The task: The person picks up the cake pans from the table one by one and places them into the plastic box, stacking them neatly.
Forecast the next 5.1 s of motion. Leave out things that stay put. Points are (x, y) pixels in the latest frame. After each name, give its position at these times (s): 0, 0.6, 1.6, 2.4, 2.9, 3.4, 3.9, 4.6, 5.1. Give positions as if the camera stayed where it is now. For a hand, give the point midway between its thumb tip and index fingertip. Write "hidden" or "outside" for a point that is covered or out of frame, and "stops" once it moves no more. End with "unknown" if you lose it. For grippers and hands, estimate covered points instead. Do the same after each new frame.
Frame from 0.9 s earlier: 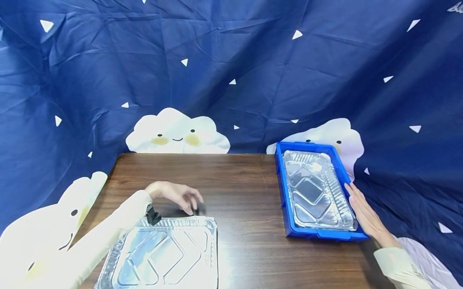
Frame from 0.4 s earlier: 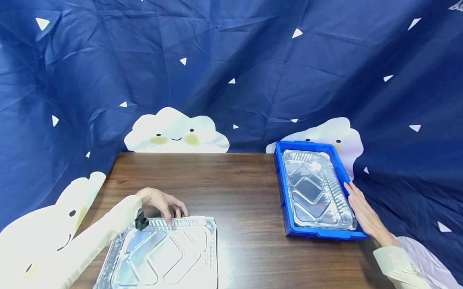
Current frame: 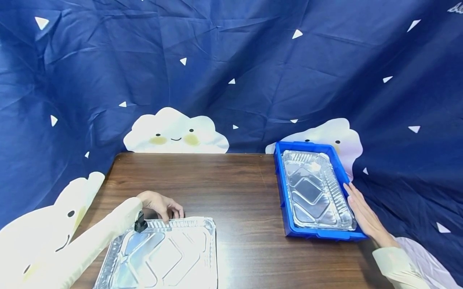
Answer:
rectangular aluminum foil cake pan: (162, 258) (161, 259) (190, 235) (218, 196) (236, 185) (254, 181) (272, 179) (295, 180) (310, 184)
left hand: (178, 224) (172, 223) (183, 205) (199, 181) (213, 172) (229, 166) (247, 165) (273, 165) (289, 168)

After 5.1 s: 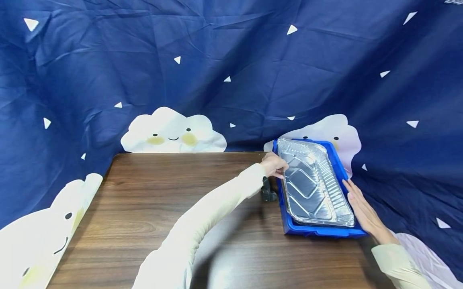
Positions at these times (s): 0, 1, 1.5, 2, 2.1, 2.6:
rectangular aluminum foil cake pan: (307, 181) (316, 183) (314, 183) stops

